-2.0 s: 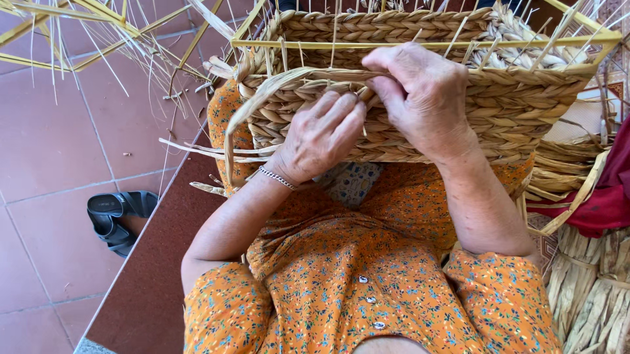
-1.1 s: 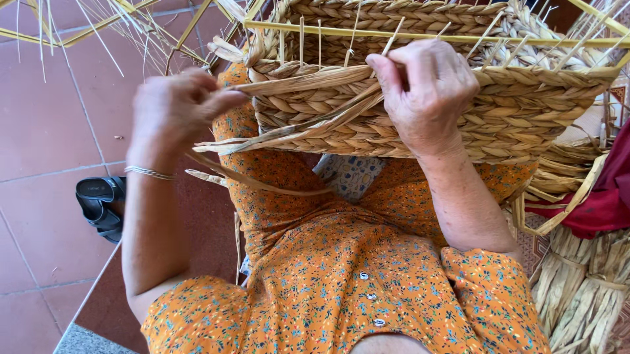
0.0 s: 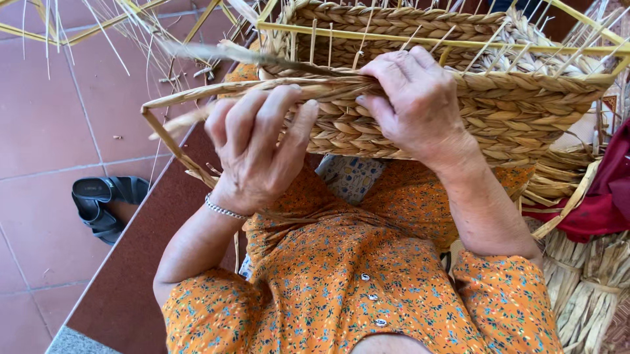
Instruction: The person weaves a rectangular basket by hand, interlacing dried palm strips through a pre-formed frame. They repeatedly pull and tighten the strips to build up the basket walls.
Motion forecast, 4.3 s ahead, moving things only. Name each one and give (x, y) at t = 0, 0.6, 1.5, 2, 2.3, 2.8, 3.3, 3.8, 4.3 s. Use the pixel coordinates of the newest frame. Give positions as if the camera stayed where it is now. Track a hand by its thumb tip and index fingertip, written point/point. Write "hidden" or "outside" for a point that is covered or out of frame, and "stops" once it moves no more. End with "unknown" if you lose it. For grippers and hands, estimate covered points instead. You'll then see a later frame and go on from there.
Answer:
bunch of dried weaving strips: (276, 88) (283, 70) (285, 65) (341, 90) (344, 93) (325, 87) (317, 97) (282, 82) (296, 57)
left hand: (309, 121)/(315, 103) (363, 60)/(354, 54) (339, 120)/(365, 103) (323, 61)/(341, 36) (336, 68)/(336, 47) (321, 97)/(302, 90) (294, 105)/(282, 107) (210, 104)/(218, 81) (272, 83)/(279, 70)
right hand: (368, 100)/(374, 79) (382, 67)/(392, 53) (370, 54)/(377, 50) (357, 70)/(365, 63) (360, 80)/(365, 74) (360, 78)/(373, 71) (375, 50)/(382, 58) (369, 42)/(361, 46) (353, 67)/(356, 56)

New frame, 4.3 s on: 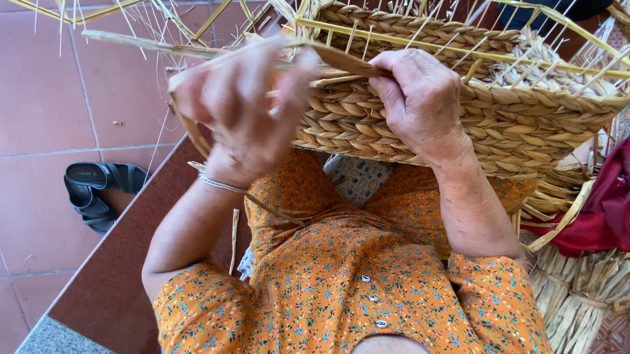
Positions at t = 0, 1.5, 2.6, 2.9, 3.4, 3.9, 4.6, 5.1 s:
bunch of dried weaving strips: (315, 57) (307, 88) (287, 55) (289, 77) (323, 83) (303, 77) (277, 54) (270, 54)
left hand: (291, 81)/(302, 68) (278, 90)/(270, 77) (351, 82)/(353, 72) (352, 98)/(353, 89) (293, 79)/(300, 60) (302, 83)/(276, 59) (335, 82)/(336, 71) (345, 108)/(350, 88)
right hand: (368, 72)/(372, 61) (375, 52)/(379, 54) (382, 63)/(382, 58) (367, 65)/(374, 58) (353, 67)/(361, 68) (357, 51)/(351, 51) (365, 75)/(366, 69) (344, 67)/(342, 57)

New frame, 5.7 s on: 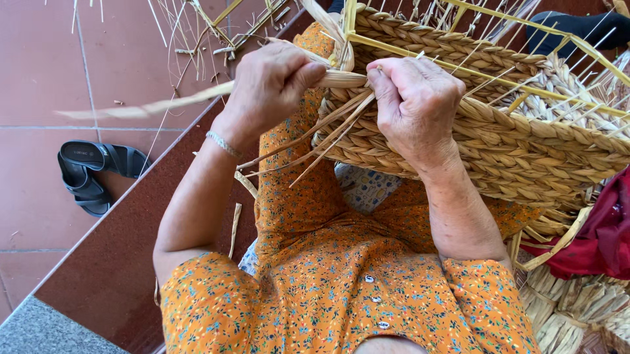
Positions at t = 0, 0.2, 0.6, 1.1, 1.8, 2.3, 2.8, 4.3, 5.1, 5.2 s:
rectangular woven basket: (472, 113) (472, 113) (466, 110) (469, 110) (472, 117) (462, 108) (458, 116) (469, 119) stops
bunch of dried weaving strips: (335, 84) (329, 78) (309, 85) (350, 48) (370, 32) (358, 42) (325, 48) (333, 72) (322, 70) (323, 71)
left hand: (326, 69)/(312, 71) (321, 66)/(303, 50) (312, 118)/(309, 110) (342, 68)/(350, 49) (363, 62)/(379, 50) (327, 40)/(335, 44) (302, 27)/(301, 36) (331, 107)/(317, 99) (300, 87)/(295, 87) (295, 87)/(291, 85)
right hand: (376, 69)/(377, 73) (376, 61)/(385, 42) (371, 78)/(354, 59) (366, 61)/(380, 48) (318, 87)/(359, 60) (491, 97)/(495, 97) (596, 128)/outside (372, 60)/(366, 50) stops

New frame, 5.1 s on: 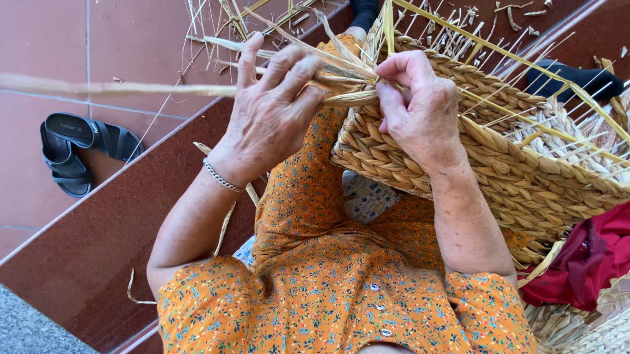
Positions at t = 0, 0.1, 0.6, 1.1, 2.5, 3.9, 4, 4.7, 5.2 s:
rectangular woven basket: (472, 146) (471, 145) (472, 146) (459, 63) (355, 112) (349, 105) stops
bunch of dried weaving strips: (340, 81) (338, 82) (347, 61) outside (392, 130) (382, 132) (380, 126) (384, 137) (372, 137)
left hand: (317, 94)/(312, 94) (312, 94)/(309, 92) (333, 30)/(329, 14) (272, 40)/(251, 3) (334, 157)/(325, 96) (379, 173)/(401, 165) (376, 164)/(403, 150) (345, 139)/(378, 124) (374, 184)/(407, 170)
right hand: (382, 80)/(385, 69) (382, 79)/(381, 71) (371, 67)/(388, 70) outside (421, 131)/(431, 118) (406, 128)/(414, 126) (404, 126)/(413, 125) (414, 113)/(421, 115) (421, 103)/(430, 117)

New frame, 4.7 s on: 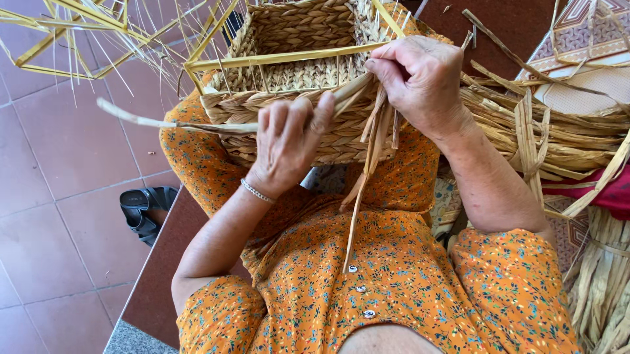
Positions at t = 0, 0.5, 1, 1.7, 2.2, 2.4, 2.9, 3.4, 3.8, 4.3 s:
rectangular woven basket: (297, 87) (298, 85) (300, 88) (304, 87) (303, 85) (304, 83) (308, 84) (321, 93) (323, 97) (319, 105)
bunch of dried weaving strips: (349, 98) (336, 103) (345, 103) (326, 112) (306, 111) (321, 88) (372, 53) (380, 76) (371, 90) (392, 83)
left hand: (317, 117)/(330, 88) (369, 148)/(387, 120) (357, 149)/(370, 121) (338, 114)/(346, 101) (346, 93)/(346, 84) (350, 98)/(335, 55) (371, 68)/(369, 49) (390, 60)/(384, 46) (346, 78)/(363, 71) (367, 97)/(399, 86)
right hand: (370, 60)/(378, 58) (367, 47)/(376, 55) (371, 74)/(365, 67) (409, 57)/(410, 60) (369, 100)/(369, 77) (363, 76)/(368, 65) (365, 76)/(379, 66) (375, 76)/(395, 69) (361, 106)/(383, 79) (348, 120)/(377, 87)

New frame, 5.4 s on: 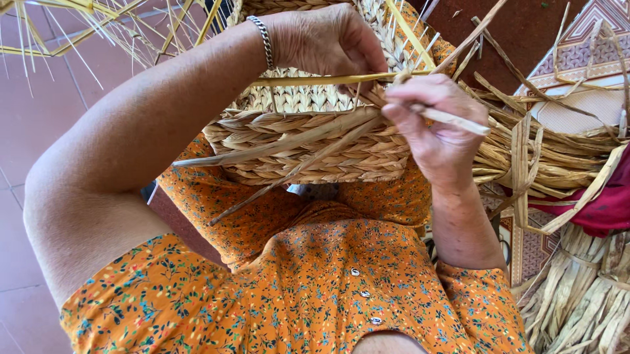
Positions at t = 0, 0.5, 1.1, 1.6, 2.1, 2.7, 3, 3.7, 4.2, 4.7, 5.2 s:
rectangular woven basket: (315, 103) (315, 101) (312, 100) (312, 100) (311, 95) (317, 92) (307, 91) stops
bunch of dried weaving strips: (379, 103) (365, 106) (352, 108) (349, 107) (336, 103) (338, 104) (387, 98) (377, 90) (372, 88) (360, 108) (345, 118)
left hand: (367, 88)/(391, 81) (367, 80)/(390, 68) (360, 51)/(359, 51) (347, 94)/(344, 91) (339, 55)/(319, 91) (313, 66)/(303, 57) (333, 137)/(330, 110) (319, 76)/(309, 80) (318, 67)/(309, 29) (331, 59)/(329, 49) (330, 71)/(344, 72)
right hand: (384, 110)/(399, 94) (388, 96)/(396, 90) (375, 109)/(373, 101) (366, 105)/(375, 93) (363, 88)/(379, 88) (352, 102)/(357, 92) (417, 101)/(422, 93) (423, 92)/(423, 89) (415, 100)/(422, 95) (367, 144)/(379, 138) (350, 164)/(343, 156)

